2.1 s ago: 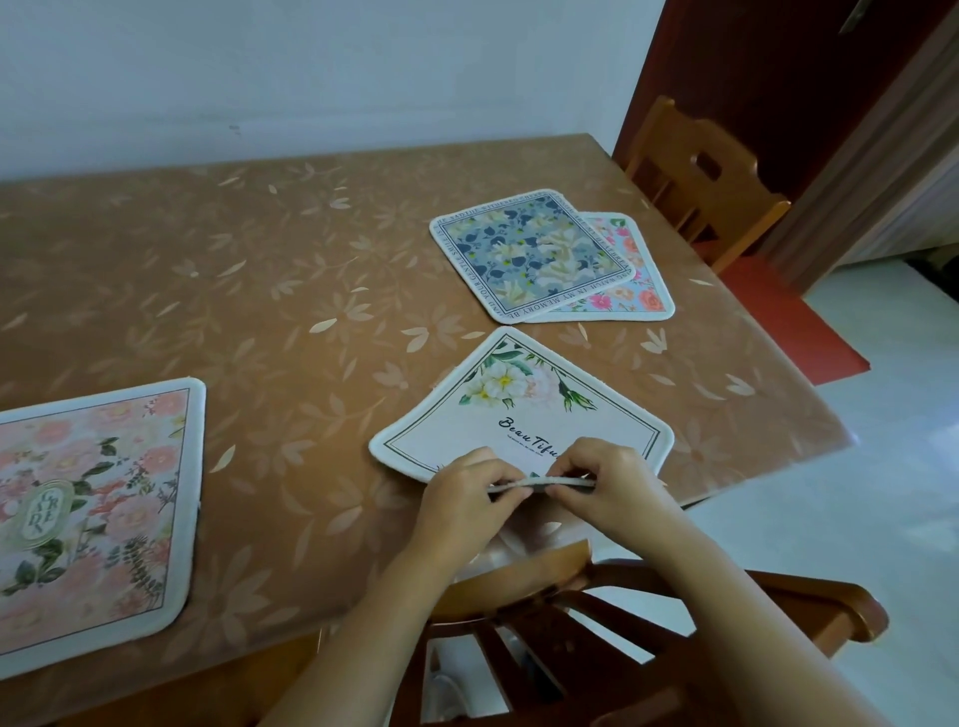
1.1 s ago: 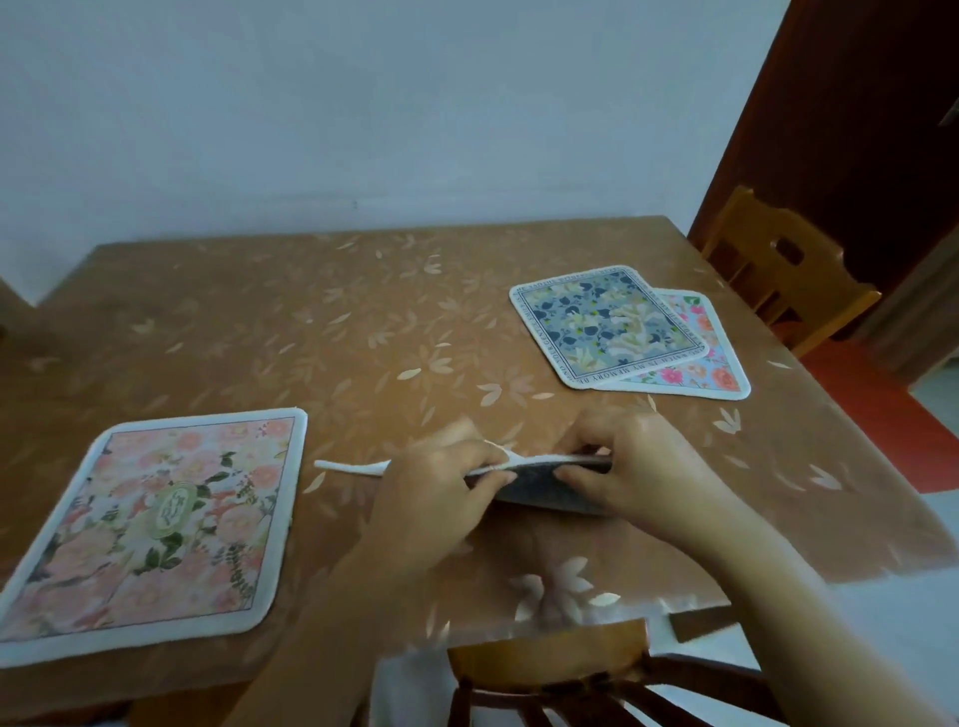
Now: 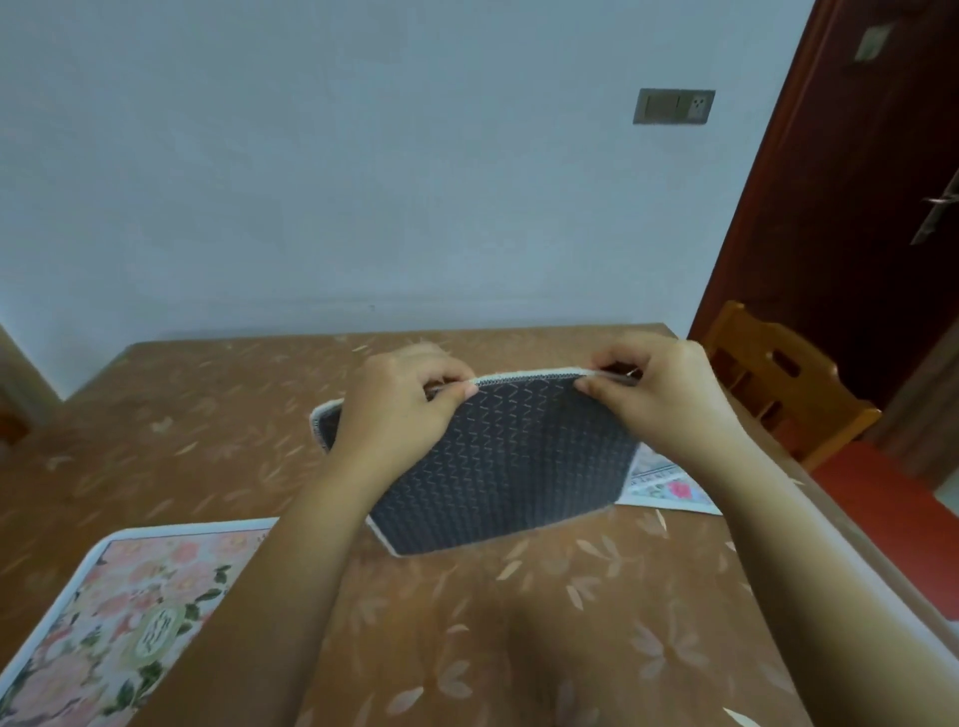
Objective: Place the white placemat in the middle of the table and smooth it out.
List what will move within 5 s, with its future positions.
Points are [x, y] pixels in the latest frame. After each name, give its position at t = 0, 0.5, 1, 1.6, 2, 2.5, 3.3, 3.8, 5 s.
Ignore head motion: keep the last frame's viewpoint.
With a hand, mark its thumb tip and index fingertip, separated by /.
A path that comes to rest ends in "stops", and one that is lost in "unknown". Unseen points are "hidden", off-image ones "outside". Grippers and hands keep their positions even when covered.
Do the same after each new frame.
white floral placemat with "Beautiful" lettering: [494, 457] [495, 556] [500, 570] [536, 592] stops
left hand: [467, 382]/[474, 387] [485, 618]/[488, 616] [481, 698]/[489, 681] outside/[533, 720] outside/[509, 698] outside/[495, 704] outside/[498, 682] outside/[495, 711] outside
right hand: [579, 378]/[582, 371] [568, 613]/[566, 608] [574, 685]/[569, 676] [631, 720]/[626, 710] outside/[619, 670] outside/[605, 677] [589, 722]/[595, 645] outside/[570, 667] outside/[628, 726]

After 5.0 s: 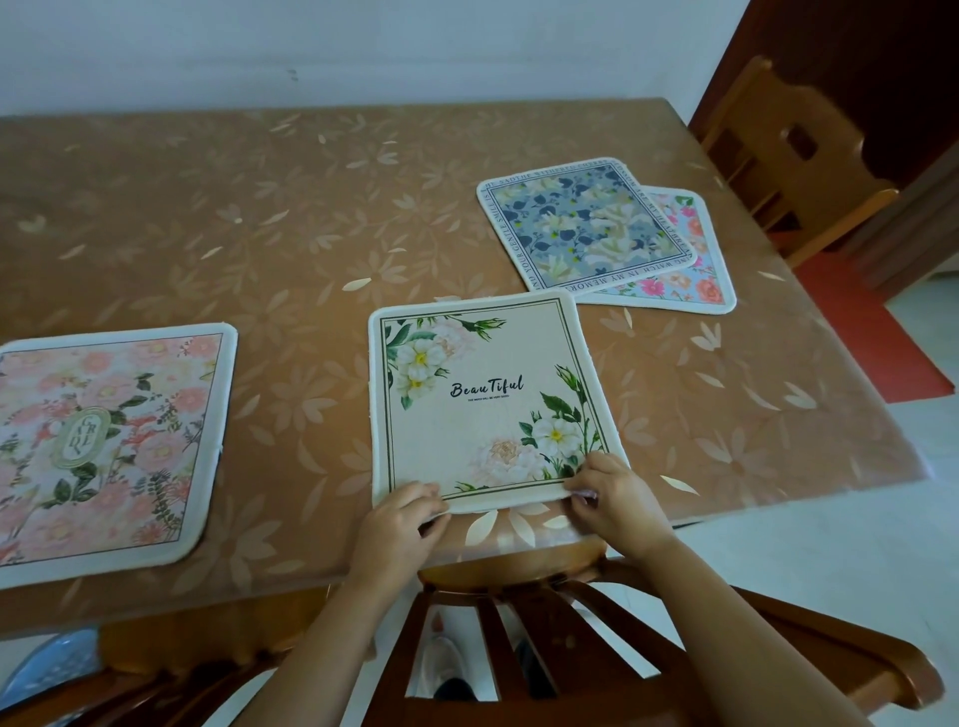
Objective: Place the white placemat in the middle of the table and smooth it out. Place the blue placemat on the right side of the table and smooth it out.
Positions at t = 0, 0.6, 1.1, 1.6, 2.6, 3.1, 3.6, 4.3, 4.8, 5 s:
left hand: [443, 524]/[444, 512] [464, 511]/[465, 474] [479, 483]/[472, 443] [472, 354]/[459, 325] [492, 490]/[466, 445] [528, 518]/[523, 454] [752, 521]/[739, 446] outside [945, 448]/[933, 393] [889, 395]/[863, 355]
right hand: [574, 498]/[570, 491] [554, 497]/[553, 482] [488, 454]/[493, 406] [478, 352]/[483, 317] [516, 468]/[549, 414] [558, 487]/[569, 449] [799, 520]/[801, 472] outside outside outside/[949, 337]

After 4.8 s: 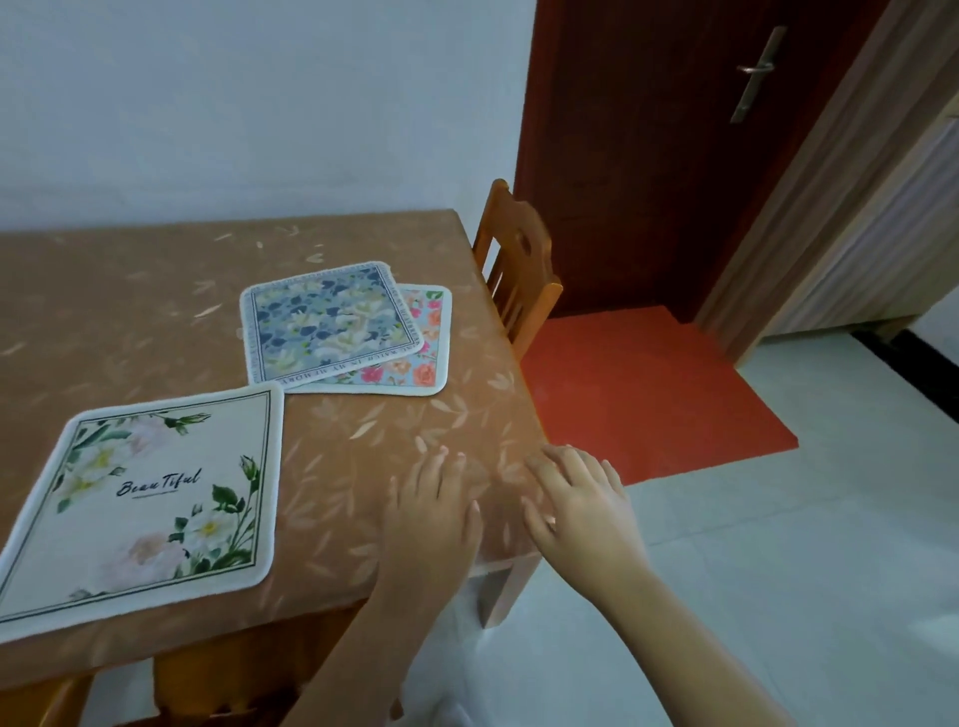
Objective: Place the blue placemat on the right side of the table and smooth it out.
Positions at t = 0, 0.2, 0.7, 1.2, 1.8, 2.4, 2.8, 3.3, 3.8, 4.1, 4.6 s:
blue floral placemat with text border: [330, 322] [330, 322] [330, 322] [330, 322] [330, 322] [330, 316] [339, 309] [351, 318] [339, 440] [280, 586] outside
left hand: [468, 518]/[457, 468] [437, 471]/[424, 436] [351, 394]/[337, 387] [346, 383]/[334, 359] [347, 373]/[334, 360] [333, 375]/[332, 361] [357, 338]/[356, 333] [356, 334]/[355, 325] [298, 405]/[301, 396] [186, 595]/[195, 582] outside
right hand: [528, 503]/[530, 464] [490, 453]/[488, 415] [403, 380]/[399, 353] [389, 357]/[382, 339] [375, 372]/[374, 348] [373, 360]/[375, 346] [391, 335]/[388, 328] [395, 323]/[395, 315] [376, 395]/[383, 390] [299, 548]/[304, 540] outside

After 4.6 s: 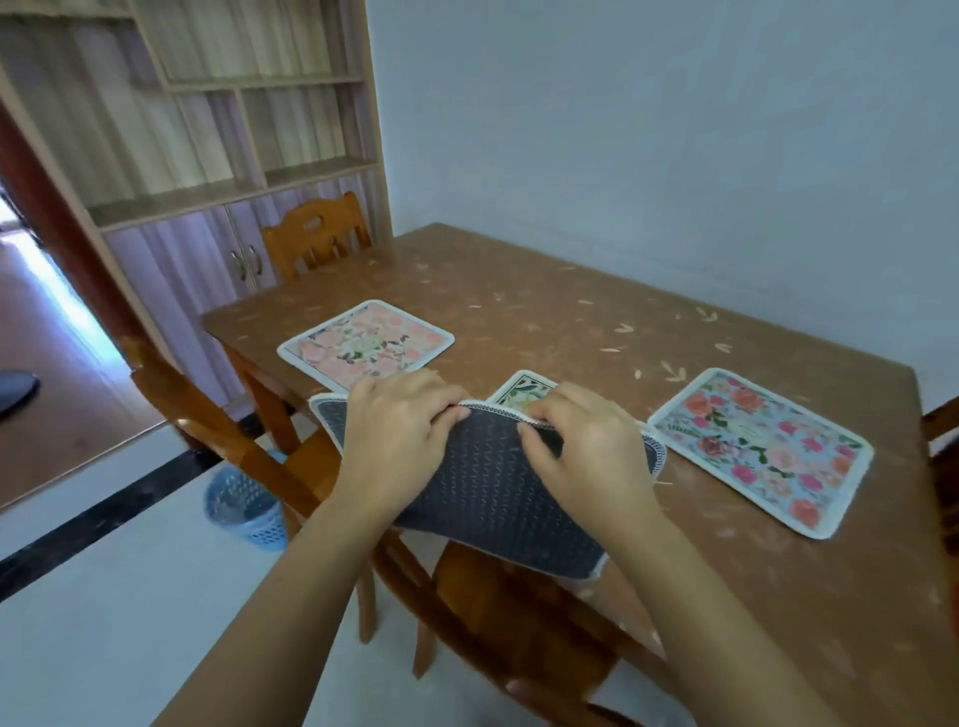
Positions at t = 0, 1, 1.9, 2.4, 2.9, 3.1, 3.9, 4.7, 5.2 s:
blue floral placemat with text border: [489, 477] [168, 321] [94, 242] [123, 222] [162, 188] [196, 181] [324, 146] [401, 212] [402, 257]
left hand: [455, 407]/[464, 404] [91, 252]/[111, 258] [47, 184]/[51, 184] [91, 176]/[93, 173] [137, 141]/[138, 138] [175, 131]/[178, 131] [309, 99]/[311, 101] [387, 198]/[390, 201] [366, 270]/[366, 267]
right hand: [527, 427]/[530, 422] [149, 260]/[147, 256] [75, 191]/[72, 187] [112, 187]/[110, 178] [154, 153]/[149, 146] [188, 144]/[183, 136] [321, 107]/[320, 103] [399, 210]/[400, 206] [383, 277]/[385, 275]

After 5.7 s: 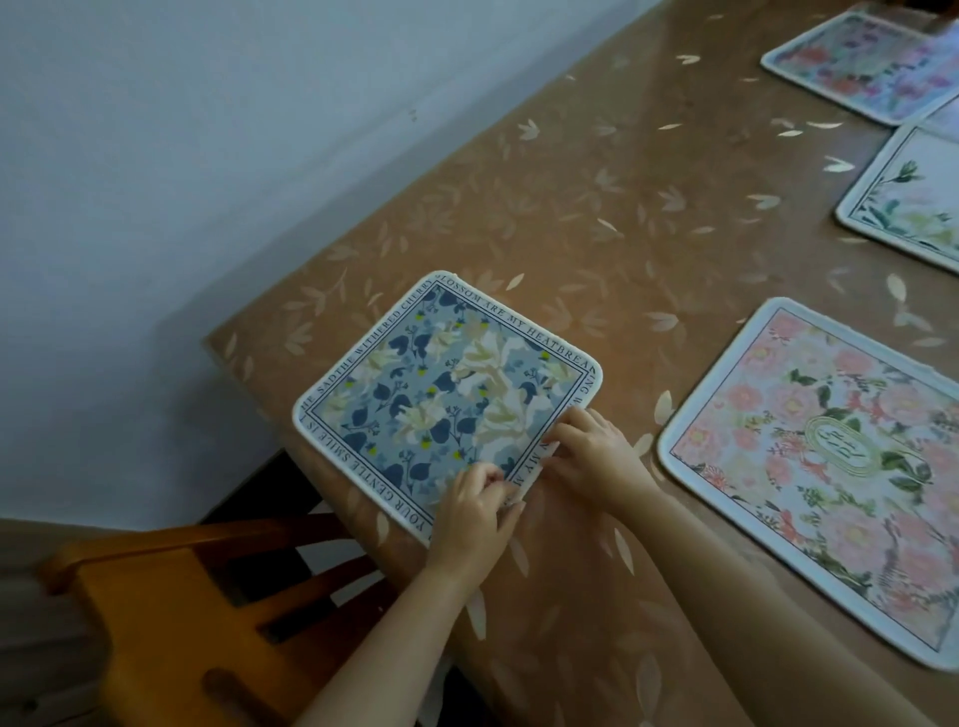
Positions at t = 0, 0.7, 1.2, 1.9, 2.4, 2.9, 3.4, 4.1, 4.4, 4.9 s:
blue floral placemat with text border: [448, 399] [419, 408] [419, 408] [441, 398] [424, 394] [366, 360] [336, 355] [307, 351] [326, 349] [340, 374]
left hand: [520, 501]/[512, 490] [349, 465]/[348, 451] [370, 485]/[374, 477] [401, 524]/[410, 492] [403, 503]/[398, 503] [293, 423]/[300, 418] [260, 419]/[259, 418] [238, 403]/[236, 394] [251, 370]/[248, 361] [262, 257]/[262, 244]
right hand: [542, 458]/[545, 436] [438, 480]/[450, 456] [414, 522]/[435, 506] [417, 547]/[438, 520] [421, 525]/[429, 512] [357, 462]/[363, 460] [323, 452]/[325, 448] [313, 446]/[311, 435] [352, 448]/[349, 445] [378, 419]/[387, 409]

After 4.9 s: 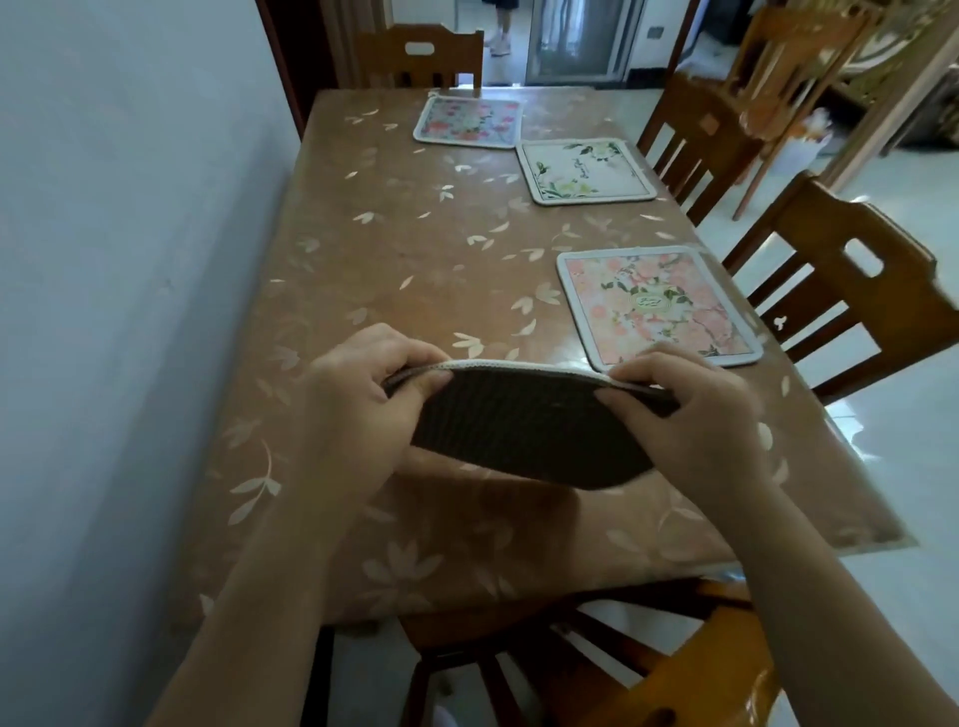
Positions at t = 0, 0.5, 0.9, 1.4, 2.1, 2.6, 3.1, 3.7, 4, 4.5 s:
blue floral placemat with text border: [520, 417] [500, 248] [485, 402] [487, 429] [488, 444] [486, 442] [484, 438] stops
left hand: [441, 369]/[447, 355] [449, 241]/[449, 242] [449, 496]/[448, 492] [449, 542]/[449, 537] [446, 572]/[444, 535] [451, 560]/[450, 522] [442, 549]/[440, 516] [453, 559]/[442, 515] [461, 556]/[442, 519] [469, 529]/[448, 489]
right hand: [604, 392]/[611, 378] [591, 228]/[596, 225] [545, 485]/[545, 481] [551, 521]/[550, 519] [551, 551]/[555, 498] [537, 547]/[542, 491] [530, 541]/[541, 489] [536, 541]/[543, 490] [537, 543]/[549, 494] [524, 528]/[534, 476]

